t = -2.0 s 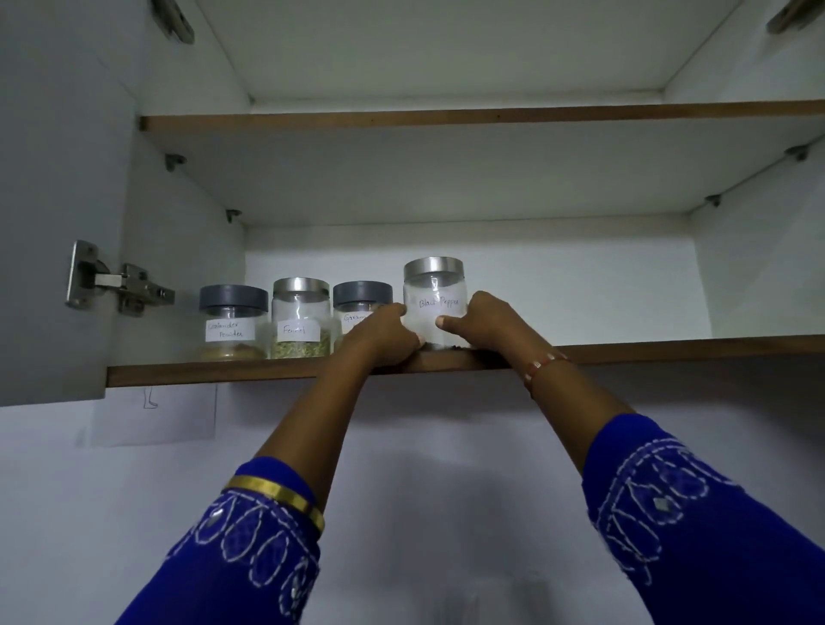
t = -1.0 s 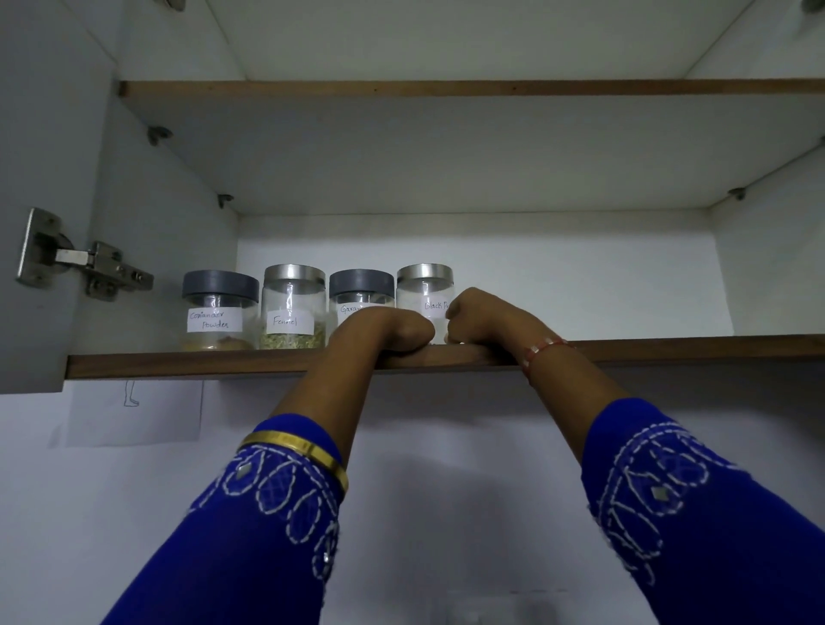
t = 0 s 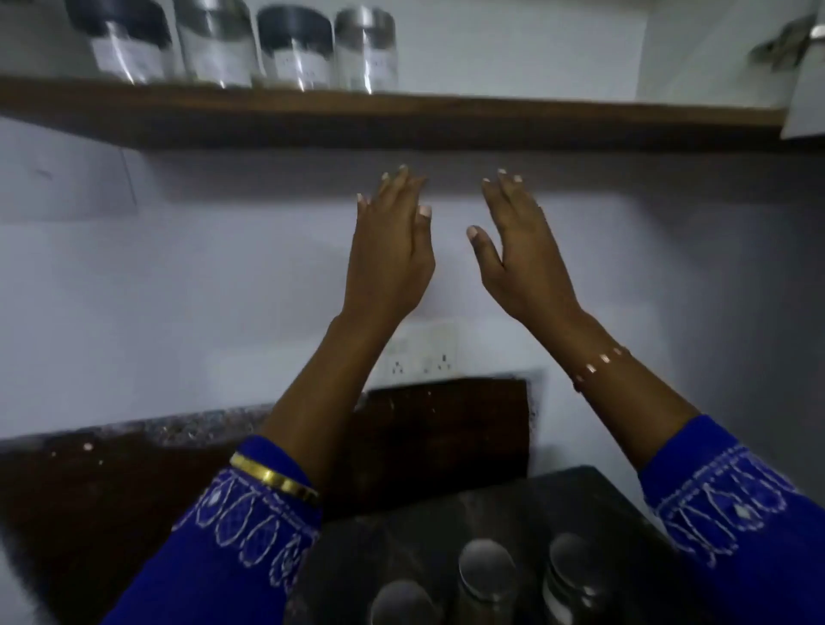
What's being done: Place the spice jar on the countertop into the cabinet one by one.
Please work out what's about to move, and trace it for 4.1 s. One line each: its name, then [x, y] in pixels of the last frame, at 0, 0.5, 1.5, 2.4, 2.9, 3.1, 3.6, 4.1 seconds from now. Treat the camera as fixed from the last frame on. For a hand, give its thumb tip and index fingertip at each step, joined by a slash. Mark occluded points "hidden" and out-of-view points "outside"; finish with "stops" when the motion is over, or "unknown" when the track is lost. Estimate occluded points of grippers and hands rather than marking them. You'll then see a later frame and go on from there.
red chilli powder jar: hidden outside outside outside outside outside [621, 384] [591, 41]
left hand: [422, 203]/[421, 172] [547, 527]/[549, 493] outside outside outside outside [553, 374]/[543, 365] [531, 64]/[524, 41]
right hand: [467, 225]/[485, 175] [627, 578]/[639, 540] outside outside/[687, 623] [672, 610]/[656, 586] outside/[632, 591] [608, 411]/[616, 336] [577, 90]/outside

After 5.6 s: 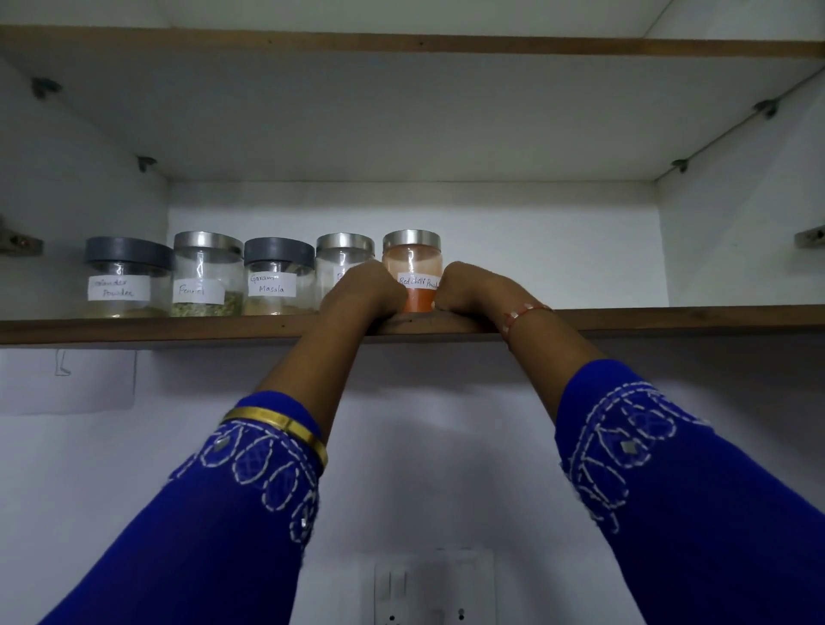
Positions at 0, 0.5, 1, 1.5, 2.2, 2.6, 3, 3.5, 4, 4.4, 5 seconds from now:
steel-lid cinnamon jar: hidden hidden hidden outside hidden hidden outside [689, 446] [560, 222] [522, 250] [506, 264]
left hand: [393, 293]/[388, 300] [397, 326]/[386, 311] outside outside outside outside outside [566, 427]/[573, 409] [510, 248]/[498, 182] [503, 294]/[474, 232] [484, 296]/[476, 279]
right hand: [439, 303]/[439, 311] [453, 332]/[472, 291] outside outside outside outside outside [659, 408]/[640, 359] [557, 224]/[567, 188] [523, 255]/[546, 247] [525, 291]/[524, 282]

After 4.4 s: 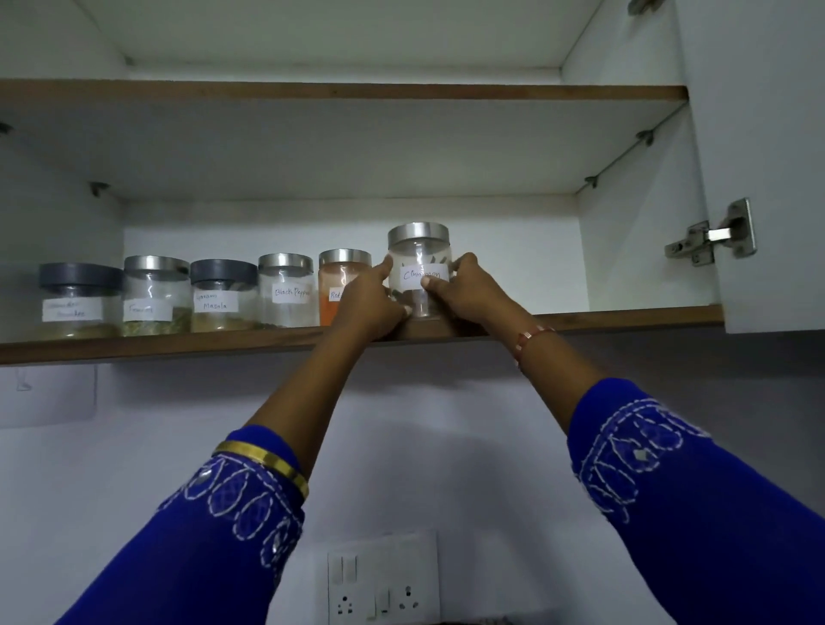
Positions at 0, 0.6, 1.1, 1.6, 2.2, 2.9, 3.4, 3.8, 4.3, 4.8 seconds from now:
steel-lid cinnamon jar: outside outside outside outside outside outside outside outside [529, 428] [509, 245]
left hand: [409, 307]/[388, 253] [400, 309]/[398, 292] [399, 306]/[399, 306] [357, 553]/[381, 502] outside outside outside outside [484, 430]/[453, 374] [494, 259]/[461, 232]
right hand: [424, 274]/[451, 265] [439, 302]/[441, 294] [453, 304]/[449, 310] [456, 610]/[454, 546] outside outside outside outside [540, 371]/[527, 368] [498, 251]/[507, 239]

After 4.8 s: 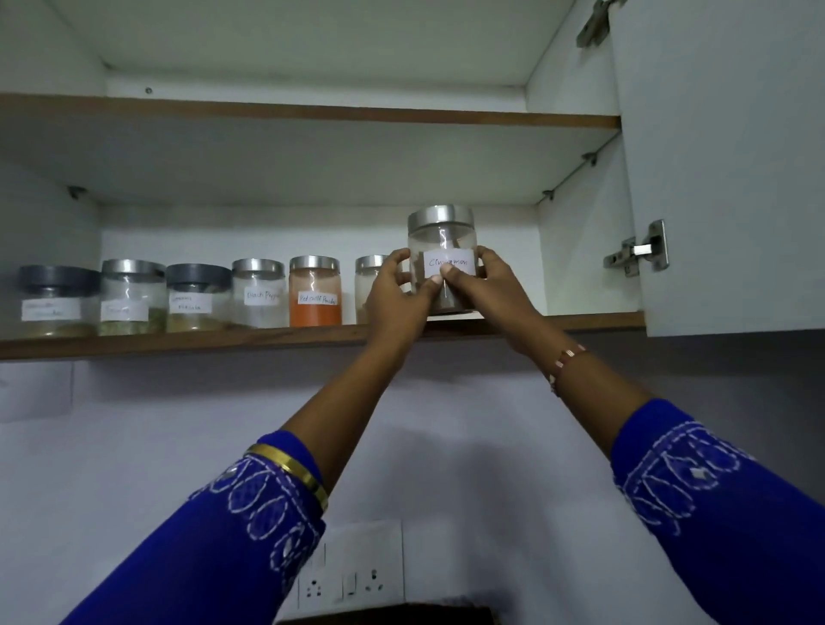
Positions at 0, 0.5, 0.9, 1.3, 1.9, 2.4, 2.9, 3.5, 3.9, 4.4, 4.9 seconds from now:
steel-lid cinnamon jar: [443, 260] [452, 279] [450, 284] [449, 285] [445, 279] stops
left hand: [436, 271]/[411, 246] [435, 310]/[430, 279] [433, 312]/[432, 315] [429, 304]/[424, 308] [412, 367]/[410, 335] [302, 614]/[314, 561] outside outside outside outside outside
right hand: [440, 264]/[453, 252] [448, 290]/[463, 297] [461, 305]/[474, 296] [478, 296]/[480, 291] [477, 355]/[483, 321] [394, 604]/[403, 547] outside outside outside outside outside

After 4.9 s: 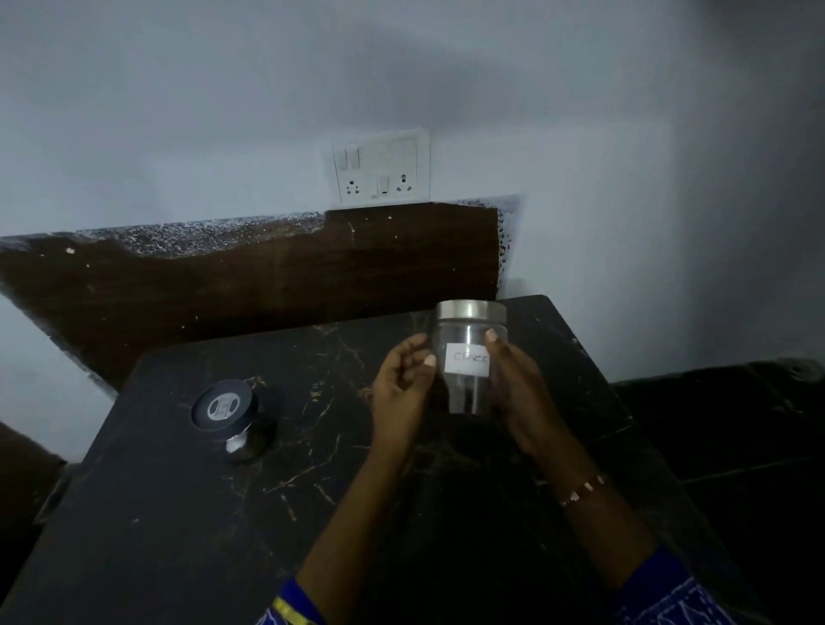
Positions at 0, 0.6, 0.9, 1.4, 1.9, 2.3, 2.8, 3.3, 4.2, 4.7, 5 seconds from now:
steel-lid cloves jar: [469, 357] [544, 179] outside outside outside outside outside outside stops
grey-lid black pepper jar: [233, 420] [233, 420] [233, 420] [233, 420] [233, 420] [233, 420] [233, 420] [233, 420] [233, 420] [227, 418] [252, 423]
left hand: [430, 359]/[431, 336] [502, 180]/[530, 166] outside outside outside outside outside outside [186, 344]/[188, 326] [197, 414]/[197, 399] [210, 412]/[216, 401]
right hand: [484, 332]/[470, 338] [549, 180]/[549, 159] outside outside outside outside outside outside [242, 373]/[245, 336] [240, 439]/[232, 409] [252, 441]/[262, 422]

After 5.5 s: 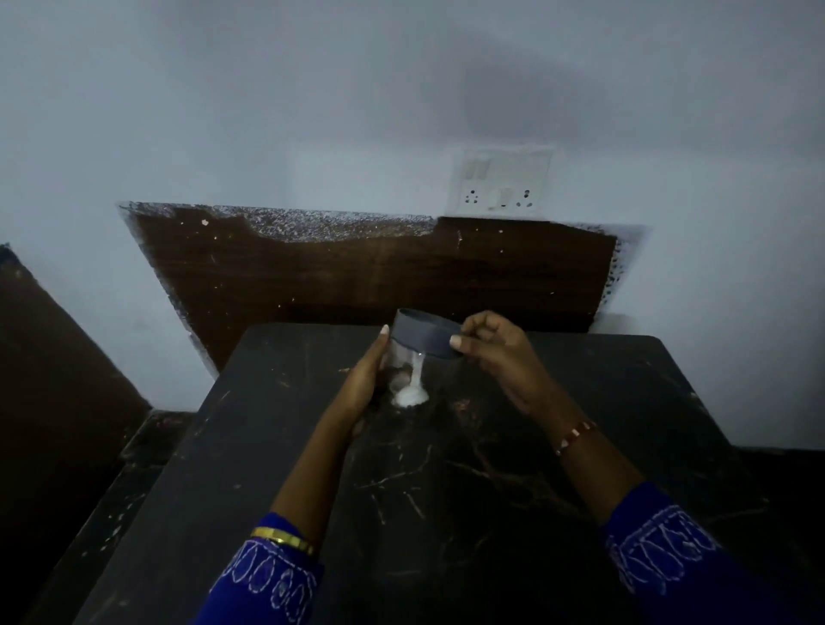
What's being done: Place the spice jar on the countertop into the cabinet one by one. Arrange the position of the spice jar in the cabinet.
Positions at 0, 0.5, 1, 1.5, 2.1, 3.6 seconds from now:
grey-lid black pepper jar: [420, 358] [571, 292] [732, 167] outside outside outside
left hand: [391, 331]/[416, 347] [519, 285]/[521, 277] [674, 165]/[692, 170] outside outside outside
right hand: [449, 342]/[456, 332] [576, 284]/[577, 267] [744, 161]/[709, 156] outside outside outside

